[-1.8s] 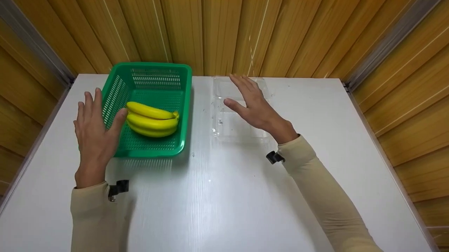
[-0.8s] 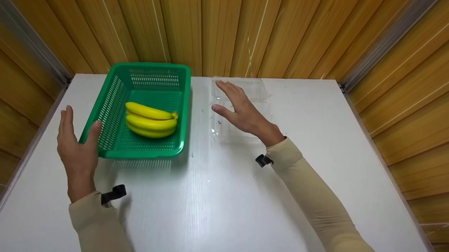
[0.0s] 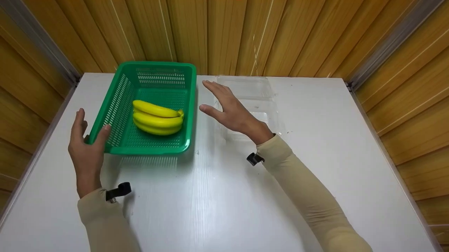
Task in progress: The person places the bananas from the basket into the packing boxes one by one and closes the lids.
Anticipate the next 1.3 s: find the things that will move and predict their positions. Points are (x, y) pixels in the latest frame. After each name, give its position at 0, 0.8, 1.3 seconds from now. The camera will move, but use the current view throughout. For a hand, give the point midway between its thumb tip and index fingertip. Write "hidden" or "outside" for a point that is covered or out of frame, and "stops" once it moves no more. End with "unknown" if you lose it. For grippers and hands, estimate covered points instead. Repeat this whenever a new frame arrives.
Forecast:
left hand: (96, 119) (106, 126) (106, 128)
right hand: (205, 96) (189, 100) unknown

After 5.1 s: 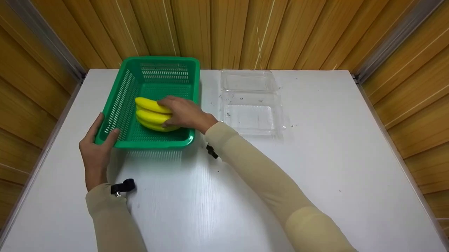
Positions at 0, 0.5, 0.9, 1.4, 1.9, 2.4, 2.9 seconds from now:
bunch of yellow bananas: (159, 115) (158, 116) (158, 117) (158, 116) (156, 114) (155, 110) (149, 107)
right hand: (164, 117) (164, 118) (164, 118) (163, 117) (162, 115) (162, 111) (157, 109)

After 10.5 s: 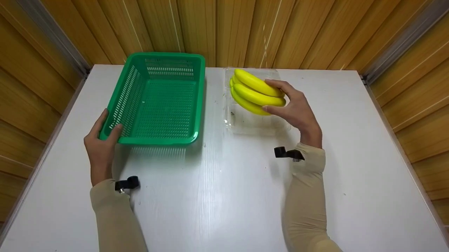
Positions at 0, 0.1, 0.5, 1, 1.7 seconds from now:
bunch of yellow bananas: (257, 92) (257, 93) (259, 97) (258, 100) (256, 104)

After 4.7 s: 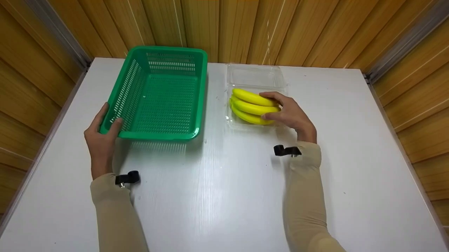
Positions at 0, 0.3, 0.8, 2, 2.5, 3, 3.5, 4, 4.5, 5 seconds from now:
right hand: (265, 109) (264, 109) (264, 109) (267, 109) (266, 108) (266, 108) (269, 104) (270, 101) (273, 98) (289, 92)

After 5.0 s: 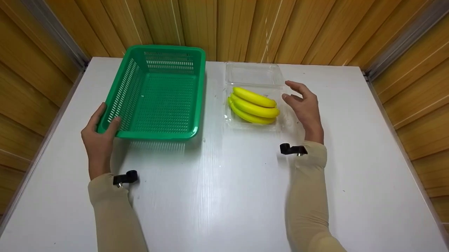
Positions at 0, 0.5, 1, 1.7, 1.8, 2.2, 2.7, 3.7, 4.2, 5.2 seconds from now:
left hand: (114, 112) (114, 112) (114, 112) (113, 112) (113, 112) (109, 110) (103, 105) (141, 95) (157, 91) (215, 87)

